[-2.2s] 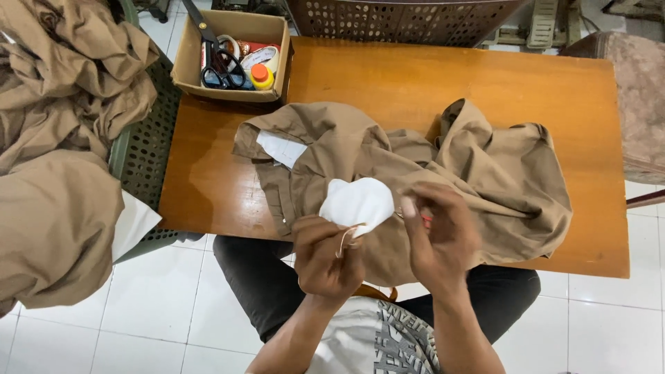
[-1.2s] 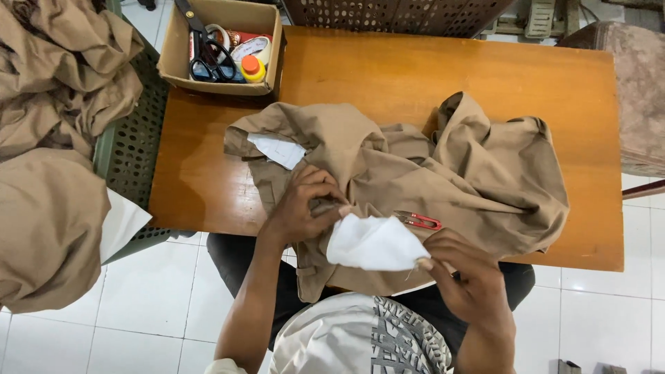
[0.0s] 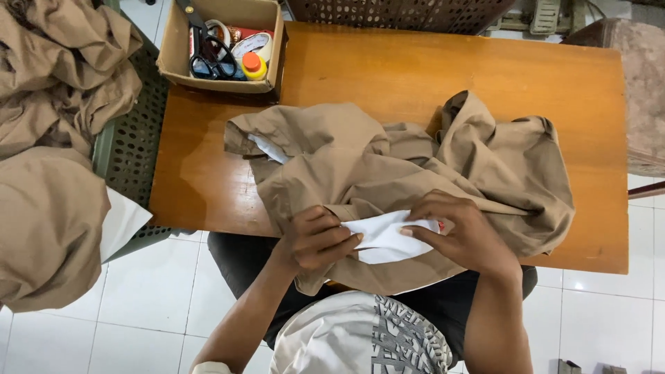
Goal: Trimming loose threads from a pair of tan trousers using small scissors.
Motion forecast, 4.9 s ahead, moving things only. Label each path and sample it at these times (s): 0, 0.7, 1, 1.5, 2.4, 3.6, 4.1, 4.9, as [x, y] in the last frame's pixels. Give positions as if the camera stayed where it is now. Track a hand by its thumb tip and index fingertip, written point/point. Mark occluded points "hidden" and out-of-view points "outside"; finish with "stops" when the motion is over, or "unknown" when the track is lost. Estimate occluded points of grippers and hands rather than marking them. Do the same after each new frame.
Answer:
left hand: [364, 243]/[358, 242] [349, 235]/[332, 224] [346, 244]/[329, 226] [353, 225]/[329, 231] [362, 216]/[379, 215] [380, 232]/[383, 225] [395, 238]/[392, 235] [390, 242]/[380, 224]
right hand: [408, 230]/[404, 218] [399, 231]/[400, 223] [386, 236]/[386, 226] [389, 214]/[396, 205] [409, 225]/[408, 209] [408, 213]/[417, 201] [412, 215]/[416, 206] [395, 240]/[399, 222]

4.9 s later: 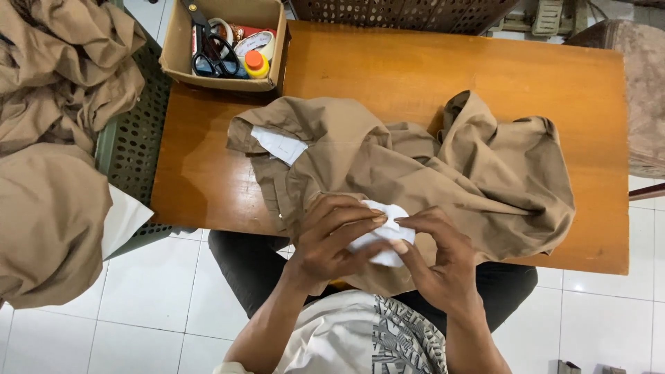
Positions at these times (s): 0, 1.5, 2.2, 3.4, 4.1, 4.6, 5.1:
left hand: [391, 241]/[381, 222] [391, 232]/[385, 232] [397, 242]/[389, 243] [391, 222]/[389, 220] [395, 226]/[396, 223] [390, 220]/[388, 224] [387, 210]/[388, 207]
right hand: [396, 239]/[400, 221] [398, 230]/[398, 239] [407, 240]/[406, 221] [409, 238]/[415, 235] [410, 230]/[411, 229] [408, 235]/[412, 233] [409, 228]/[414, 227]

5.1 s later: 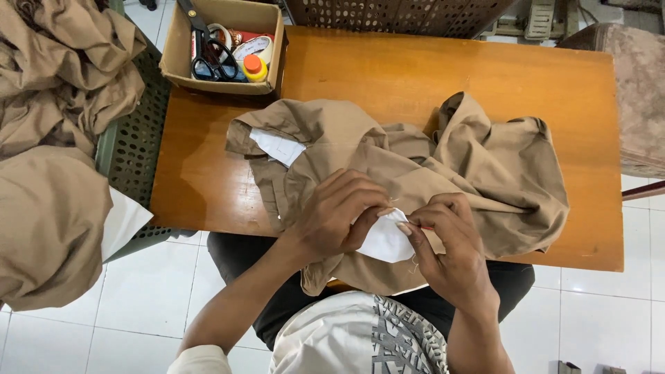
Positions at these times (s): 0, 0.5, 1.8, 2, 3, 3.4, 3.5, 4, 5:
left hand: [384, 207]/[385, 204] [353, 144]/[358, 142] [376, 231]/[359, 215] [370, 207]/[364, 204] [329, 181]/[335, 178] [372, 230]/[347, 217] [370, 225]/[347, 212] [359, 207]/[365, 210] [363, 210]/[368, 207]
right hand: [405, 225]/[411, 224] [398, 233]/[404, 221] [457, 143]/[459, 151] [458, 144]/[455, 141] [413, 200]/[414, 205] [403, 199]/[402, 205] [400, 201]/[400, 208] [412, 202]/[413, 217] [393, 215]/[388, 222]

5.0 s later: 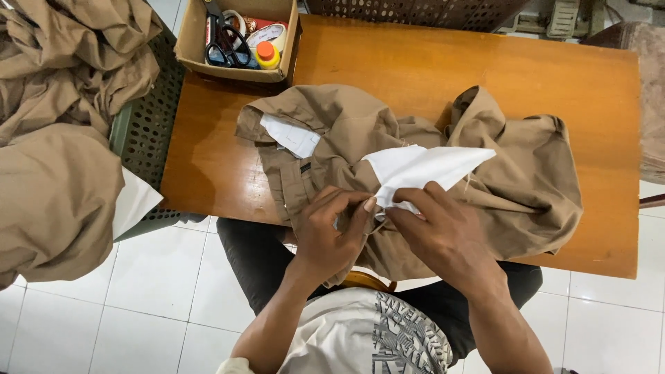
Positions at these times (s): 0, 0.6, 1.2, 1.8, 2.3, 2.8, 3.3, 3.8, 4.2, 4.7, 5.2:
left hand: [368, 200]/[373, 198] [344, 219]/[361, 191] [381, 196]/[388, 197] [396, 214]/[379, 187] [371, 205]/[376, 206] [378, 207]/[375, 213] [379, 200]/[380, 212] [379, 197]/[380, 209] [371, 200]/[374, 209] [374, 216]/[372, 223] [374, 200]/[372, 198]
right hand: [398, 207]/[392, 214] [405, 203]/[403, 200] [406, 204]/[403, 210] [415, 193]/[412, 199] [406, 208]/[403, 208] [406, 212]/[402, 218] [409, 218]/[403, 224] [403, 224]/[405, 216] [410, 223]/[418, 207] [409, 228]/[409, 220] [429, 231]/[429, 228]

